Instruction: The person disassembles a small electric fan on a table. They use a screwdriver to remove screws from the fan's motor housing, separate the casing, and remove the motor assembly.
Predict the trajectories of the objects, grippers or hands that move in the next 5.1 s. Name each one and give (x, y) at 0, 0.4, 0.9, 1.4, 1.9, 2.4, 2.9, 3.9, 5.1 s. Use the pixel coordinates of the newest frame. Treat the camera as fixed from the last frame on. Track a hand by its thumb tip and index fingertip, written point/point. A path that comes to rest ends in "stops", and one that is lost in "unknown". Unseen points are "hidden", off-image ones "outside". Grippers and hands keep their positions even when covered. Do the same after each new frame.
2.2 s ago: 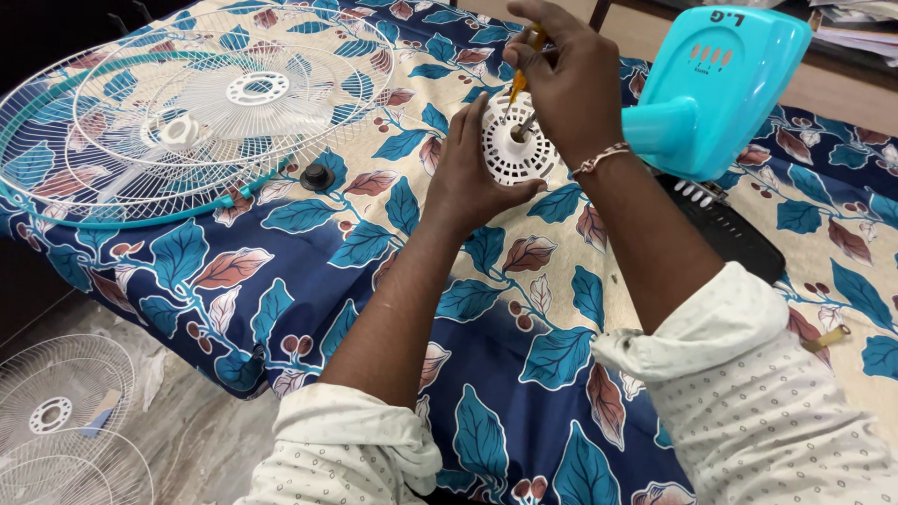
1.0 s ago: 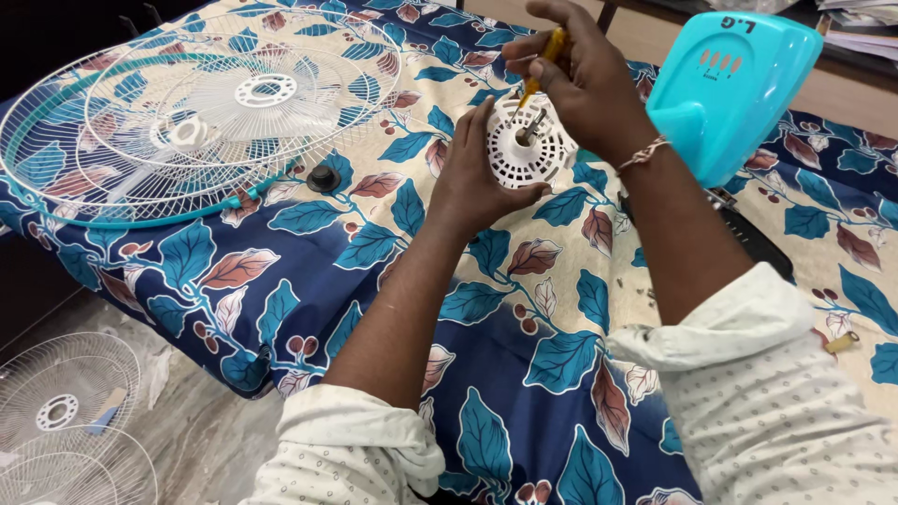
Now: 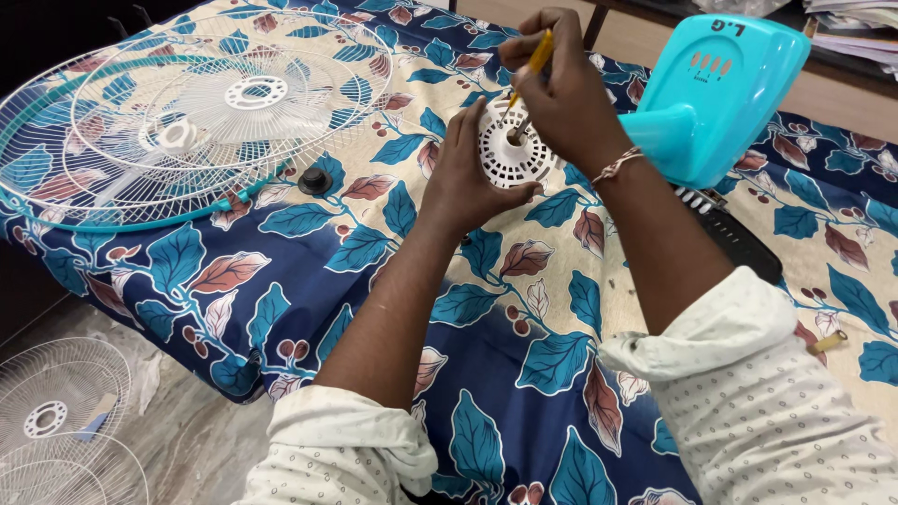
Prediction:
yellow-handled screwdriver: (526, 77) (518, 78) (526, 78) (517, 70) (527, 76) (516, 79) (522, 78) (538, 73) (570, 59)
right hand: (520, 66)/(525, 26) (511, 63)/(516, 7) (509, 66)/(524, 19) (488, 82)/(510, 24) (528, 59)/(522, 19) (513, 65)/(511, 11) (510, 67)/(518, 17) (545, 55)/outside (575, 66)/(560, 42)

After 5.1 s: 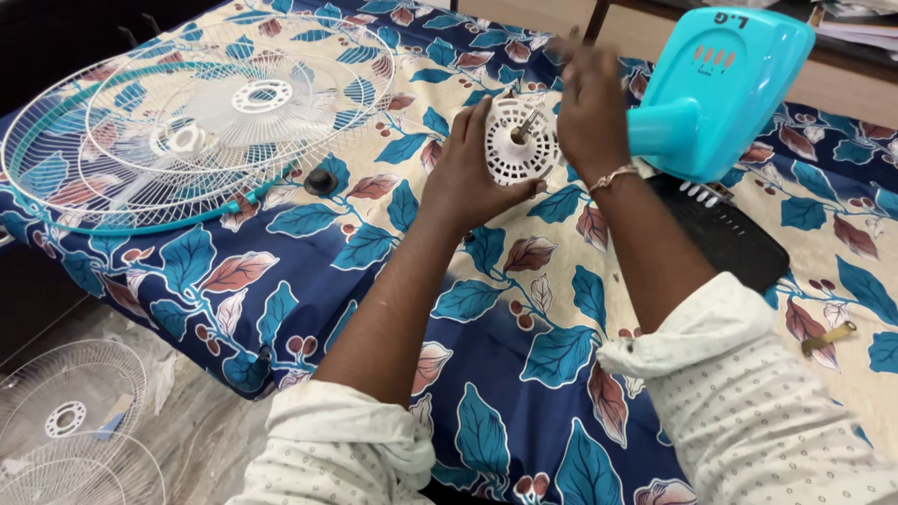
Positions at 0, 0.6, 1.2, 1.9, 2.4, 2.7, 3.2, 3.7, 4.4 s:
yellow-handled screwdriver: (565, 59) (554, 94) (548, 93) (546, 93) (546, 92) (547, 94) (545, 94) (544, 80) (638, 125)
turquoise fan body with white motor housing: (641, 132) (633, 134) (631, 132) (631, 133) (632, 132) (631, 132) (629, 132) (625, 121) (623, 115)
left hand: (545, 190)/(486, 98) (494, 128)/(503, 122) (498, 120)/(507, 97) (489, 121)/(498, 109) (497, 123)/(514, 99) (491, 124)/(512, 100) (494, 116)/(501, 97) (492, 138)/(485, 139) (504, 133)/(492, 133)
right hand: (570, 66)/(555, 42) (535, 116)/(522, 98) (527, 116)/(519, 101) (527, 115)/(517, 98) (527, 115)/(520, 98) (526, 115)/(520, 99) (527, 113)/(519, 96) (521, 102)/(512, 89) (611, 140)/(599, 134)

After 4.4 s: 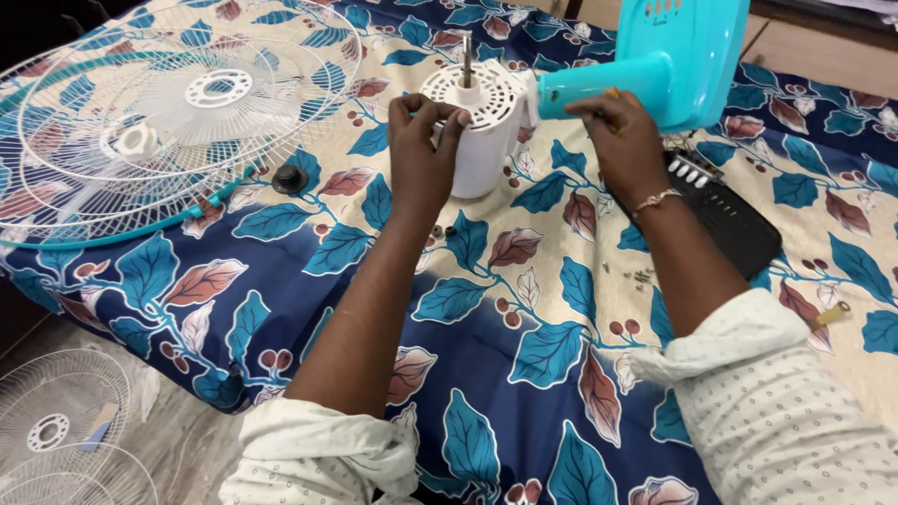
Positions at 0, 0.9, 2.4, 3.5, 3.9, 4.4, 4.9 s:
yellow-handled screwdriver: (612, 98) (622, 172) (602, 101) (464, 48) (461, 50) (442, 49) (446, 51)
small metal screw: (442, 123) (604, 249) hidden hidden hidden hidden hidden
left hand: (467, 113)/(455, 113) (603, 246)/(602, 240) (488, 130)/(441, 83) stops
right hand: (584, 116)/(571, 110) (608, 195)/(596, 186) (587, 107)/(590, 84) (447, 41)/(465, 4) (440, 46)/(471, 13) (422, 53)/outside (417, 56)/outside

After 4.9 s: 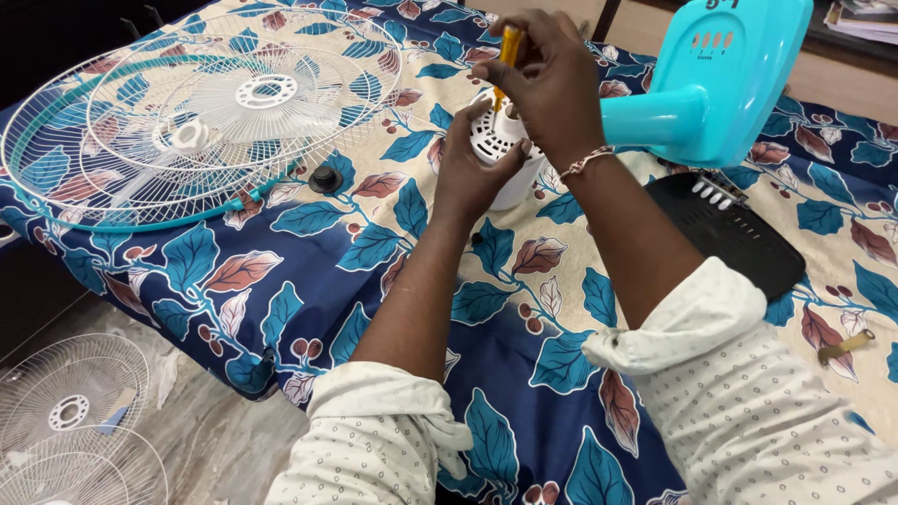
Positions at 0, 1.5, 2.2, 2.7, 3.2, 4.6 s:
yellow-handled screwdriver: (504, 70) (504, 76) (510, 78) (509, 76) (520, 72) (561, 51)
right hand: (476, 73)/(499, 24) (491, 45)/(499, 16) (510, 42)/(514, 9) (503, 61)/(513, 14) (502, 53)/(532, 17) (585, 19)/outside

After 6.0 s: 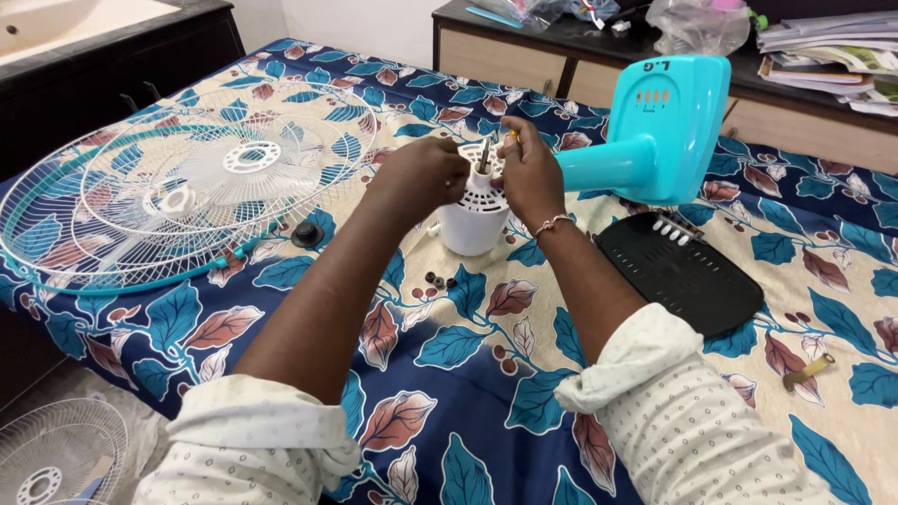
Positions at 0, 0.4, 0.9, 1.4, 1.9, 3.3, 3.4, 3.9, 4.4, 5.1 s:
yellow-handled screwdriver: (512, 136) (514, 134) (593, 189) (610, 228) (612, 224) (610, 224) (610, 226) (611, 228) (607, 231) (555, 165)
turquoise fan body with white motor housing: (589, 167) (592, 164) (588, 151) (588, 151) (588, 151) (588, 151) (588, 151) (589, 154) (596, 174) (642, 177)
small metal screw: hidden (454, 175) (503, 219) (549, 259) (593, 296) stops
left hand: (461, 179)/(467, 173) (453, 175)/(455, 165) (455, 174)/(457, 163) (549, 232)/(551, 220) (591, 296)/(595, 287) (527, 193)/(533, 180) (503, 163)/(497, 132) (498, 140)/(466, 142) (529, 201)/(478, 152) (536, 216)/(487, 146)
right hand: (509, 135)/(503, 117) (510, 134)/(502, 118) (591, 188)/(583, 177) (609, 229)/(598, 228) (611, 223)/(599, 224) (611, 223)/(599, 225) (611, 223)/(599, 225) (611, 225)/(600, 227) (607, 227)/(596, 230) (562, 144)/(563, 129)

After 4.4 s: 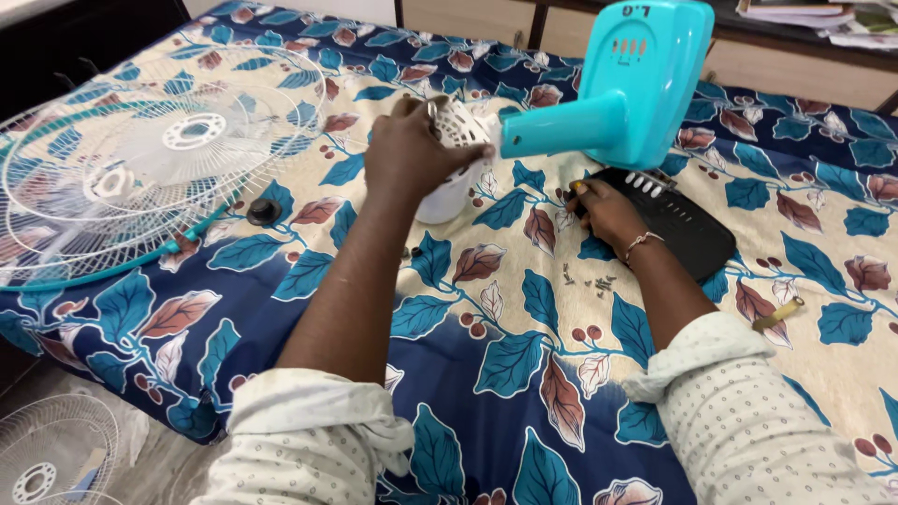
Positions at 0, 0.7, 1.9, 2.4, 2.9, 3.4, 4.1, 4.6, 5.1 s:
yellow-handled screwdriver: (578, 189) (510, 118) (456, 102) (452, 97) (450, 98) (483, 103) (468, 108) (457, 124) hidden
turquoise fan body with white motor housing: (558, 128) (604, 127) (576, 129) (572, 134) (580, 131) (586, 132) (566, 135) (556, 134) (582, 135)
left hand: (489, 161)/(434, 111) (496, 176)/(441, 103) (485, 165)/(442, 102) (486, 167)/(440, 101) (493, 173)/(441, 108) (490, 168)/(438, 102) (485, 167)/(443, 104) (482, 164)/(452, 112) (498, 179)/(461, 134)
right hand: (577, 185)/(568, 189) (515, 95)/(517, 78) (443, 92)/(448, 58) (436, 89)/(443, 43) (439, 84)/(428, 42) (473, 80)/(492, 54) (478, 36)/(478, 42) (486, 24)/(478, 65) (446, 36)/(466, 76)

